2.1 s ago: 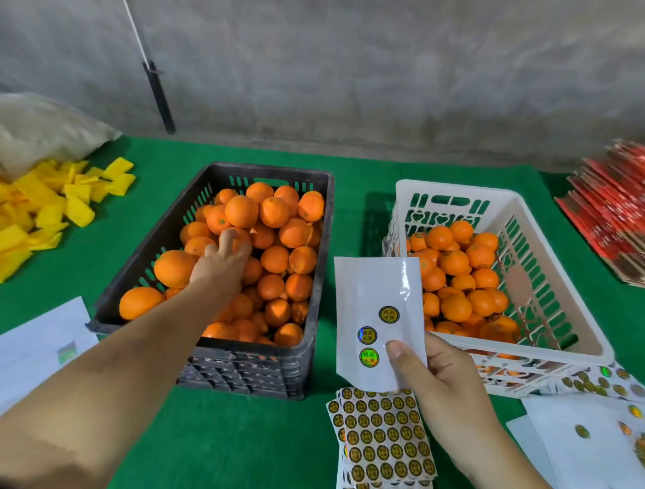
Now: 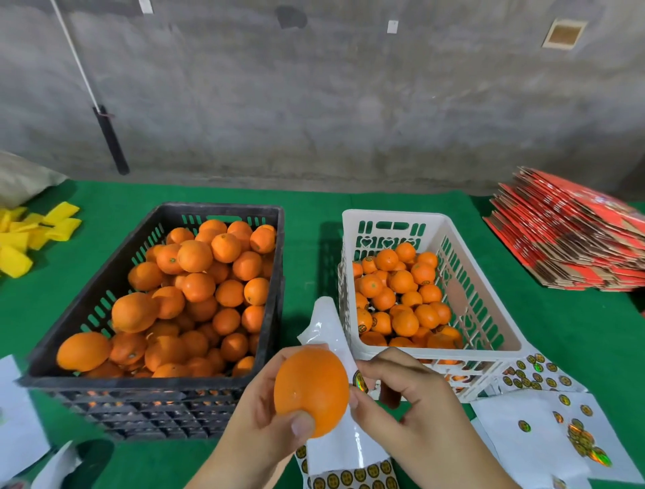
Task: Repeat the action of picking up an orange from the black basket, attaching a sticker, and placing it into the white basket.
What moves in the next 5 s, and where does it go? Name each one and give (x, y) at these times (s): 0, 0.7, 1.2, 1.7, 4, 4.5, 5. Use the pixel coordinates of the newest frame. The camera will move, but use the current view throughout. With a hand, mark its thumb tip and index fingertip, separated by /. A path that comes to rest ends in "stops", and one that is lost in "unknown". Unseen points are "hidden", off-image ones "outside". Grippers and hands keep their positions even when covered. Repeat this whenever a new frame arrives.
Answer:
orange: (311, 391) (324, 388) (315, 374) (408, 289) hidden hidden hidden
orange: (134, 313) (134, 313) (134, 313) (134, 313) hidden hidden (302, 430)
nearly empty white sticker sheet: (338, 388) (344, 375) (336, 377) (332, 369) (378, 380) (379, 380) (396, 371)
left hand: (326, 434)/(329, 357) (331, 437)/(327, 352) (327, 418)/(325, 352) (321, 375)/(319, 341) unknown
right hand: (351, 397)/(339, 381) (373, 367)/(364, 362) (315, 425)/(327, 347) (412, 310)/(462, 248) (413, 380)/(382, 366) (405, 378)/(388, 354) (469, 309)/(458, 307)

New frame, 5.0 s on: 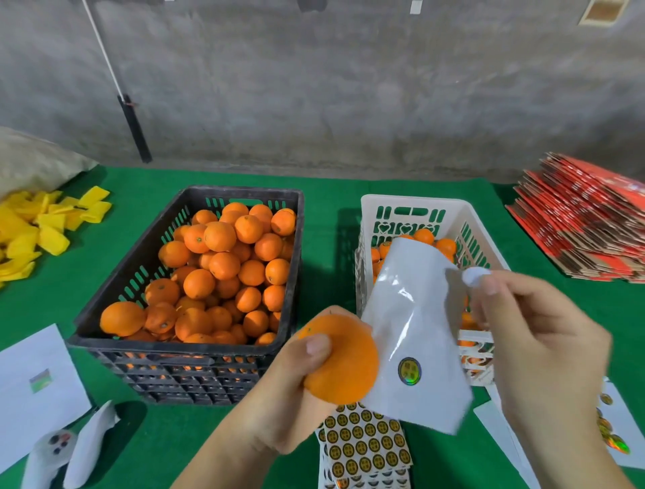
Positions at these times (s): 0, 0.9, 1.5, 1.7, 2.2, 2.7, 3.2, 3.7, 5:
orange: (338, 358) (441, 253) hidden hidden hidden hidden hidden hidden hidden
orange: (192, 324) (192, 324) (214, 294) (222, 284) (239, 260) (345, 360) (354, 385) (358, 380) (469, 301)
nearly empty white sticker sheet: (416, 333) (355, 297) (394, 310) (383, 312) (393, 317) (360, 331) (359, 348) (373, 341) (394, 322)
left hand: (349, 341)/(373, 334) (345, 330)/(332, 295) (217, 335)/(218, 317) (211, 332)/(204, 306) (231, 247)/(237, 259) (346, 364)/(349, 339) (358, 394)/(364, 356) (365, 386)/(358, 356) (237, 302)/(241, 284)
right hand: (490, 279)/(479, 276) (422, 288)/(482, 219) (380, 345)/(373, 338) (372, 346)/(365, 335) (386, 343)/(375, 324) (367, 362)/(373, 341) (381, 388)/(374, 387) (411, 340)/(398, 335) (388, 343)/(379, 322)

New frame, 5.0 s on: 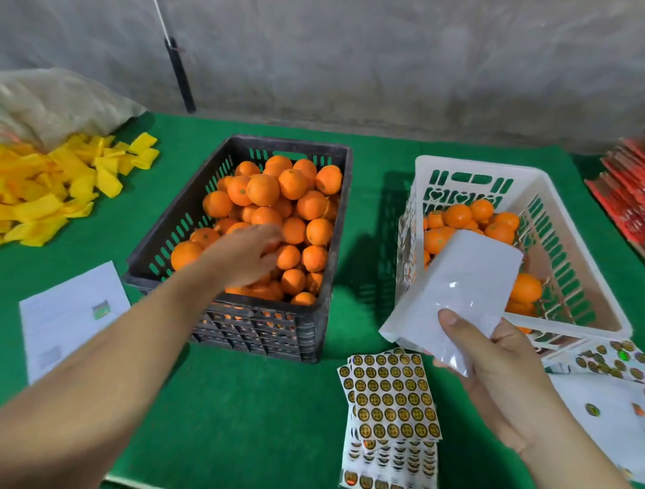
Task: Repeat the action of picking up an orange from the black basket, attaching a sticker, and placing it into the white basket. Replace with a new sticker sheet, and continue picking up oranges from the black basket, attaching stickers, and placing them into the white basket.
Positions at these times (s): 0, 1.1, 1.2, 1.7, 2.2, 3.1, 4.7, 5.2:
orange: hidden (373, 342) (377, 347) (432, 407) (480, 433) (388, 420) (470, 400) (461, 410)
nearly empty white sticker sheet: (456, 298) (441, 308) (445, 317) (478, 393) (606, 457) outside stops
full sheet of holographic stickers: (393, 396) (393, 396) (393, 396) (393, 396) (393, 396) (400, 391) (499, 337) (486, 327)
left hand: (280, 258)/(283, 241) (405, 340)/(410, 330) (404, 343)/(406, 339) (466, 436)/(450, 406) (525, 455)/(487, 425) (417, 441)/(390, 403) (451, 368)/(463, 360) (469, 330)/(498, 356)
right hand: (448, 321)/(436, 297) (442, 329)/(441, 293) (456, 340)/(442, 317) (484, 417)/(477, 400) outside/(622, 472) (404, 421)/(408, 372) (487, 419)/(507, 431) (475, 444)/(461, 359)

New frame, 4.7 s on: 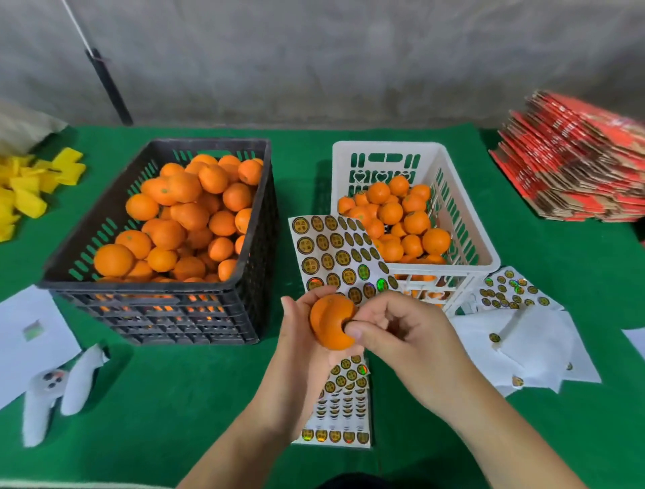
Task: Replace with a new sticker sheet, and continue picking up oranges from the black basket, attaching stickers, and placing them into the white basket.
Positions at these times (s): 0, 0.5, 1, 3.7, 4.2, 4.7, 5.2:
orange: (334, 322) (319, 327) (376, 240) hidden hidden hidden hidden
orange: hidden hidden hidden hidden (242, 265) (269, 307) (271, 322)
full sheet of holographic stickers: (340, 264) (315, 253) (309, 236) (317, 269) (320, 262) (300, 312) (314, 332)
left hand: (304, 294)/(338, 297) (311, 261)/(351, 284) (305, 284)/(300, 252) unknown
right hand: (345, 332)/(352, 335) (318, 344)/(329, 293) (367, 244)/(391, 220) (342, 285)/(335, 266) (350, 274)/(344, 249) (302, 294)/(299, 271) (315, 276)/(311, 293)

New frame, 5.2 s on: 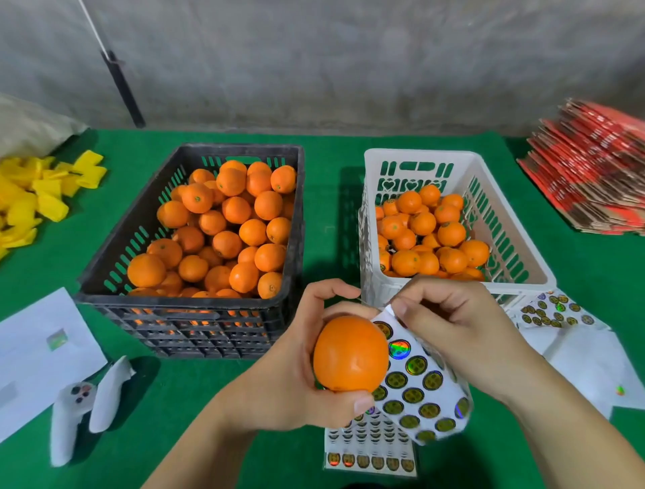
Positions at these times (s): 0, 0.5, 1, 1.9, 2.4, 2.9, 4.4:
orange: (351, 355) (337, 328) (414, 274) hidden hidden hidden hidden
orange: hidden hidden hidden hidden (262, 255) (340, 276) (398, 338)
full sheet of holographic stickers: (415, 373) (414, 306) (374, 303) (382, 254) (388, 265) (393, 287) (391, 387)
left hand: (380, 371)/(350, 281) (351, 336)/(351, 286) (348, 301)/(343, 283) (269, 242)/(283, 225) (273, 278)/(260, 240) (341, 272)/(351, 263) (394, 321)/(394, 298)
right hand: (391, 302)/(391, 321) (347, 369)/(357, 308) (394, 306)/(436, 237) (388, 270)/(380, 252) (393, 281)/(386, 263) (409, 302)/(402, 283) (398, 340)/(380, 289)

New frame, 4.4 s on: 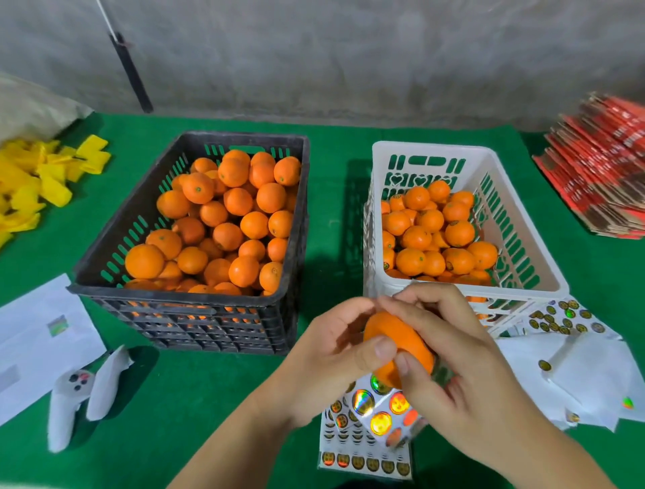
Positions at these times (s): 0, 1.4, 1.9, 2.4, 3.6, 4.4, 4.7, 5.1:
orange: hidden (242, 270) (249, 215) (316, 296) (352, 334) hidden hidden hidden
full sheet of holographic stickers: (388, 401) (384, 259) (377, 259) (367, 267) (384, 301) (392, 277) (425, 273) (415, 271)
left hand: (394, 332)/(396, 304) (236, 262)/(246, 245) (274, 229)/(244, 203) (326, 292)/(332, 272) (376, 343)/(360, 318) (346, 290)/(352, 281) (277, 239)/(287, 228) (276, 296)/(279, 274)
right hand: (397, 352)/(380, 296) (391, 303)/(382, 280) (384, 301)/(377, 275) (380, 317)/(401, 272) (366, 381)/(360, 306) (412, 291)/(391, 285) (417, 285)/(404, 263) (409, 286)/(400, 261)

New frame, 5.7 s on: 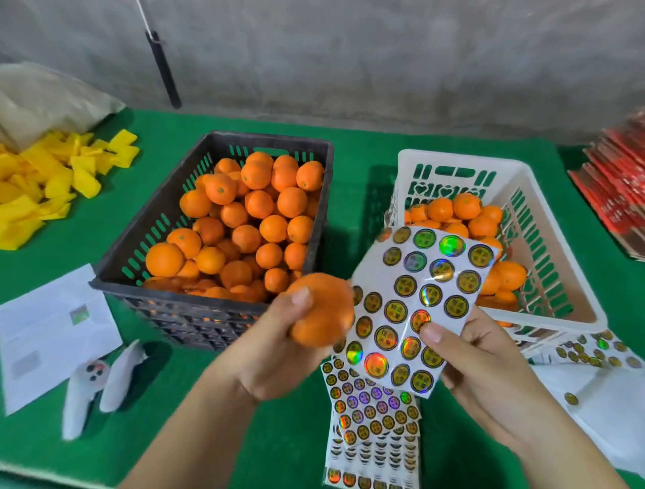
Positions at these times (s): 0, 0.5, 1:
orange: (319, 310) (369, 380) (365, 396)
full sheet of holographic stickers: (413, 302) (410, 331) (430, 422)
left hand: (320, 305)/(359, 288) (399, 420)/(372, 293) (391, 431)/(378, 297)
right hand: (424, 331)/(412, 302) (416, 333)/(418, 305) (447, 339)/(435, 328)

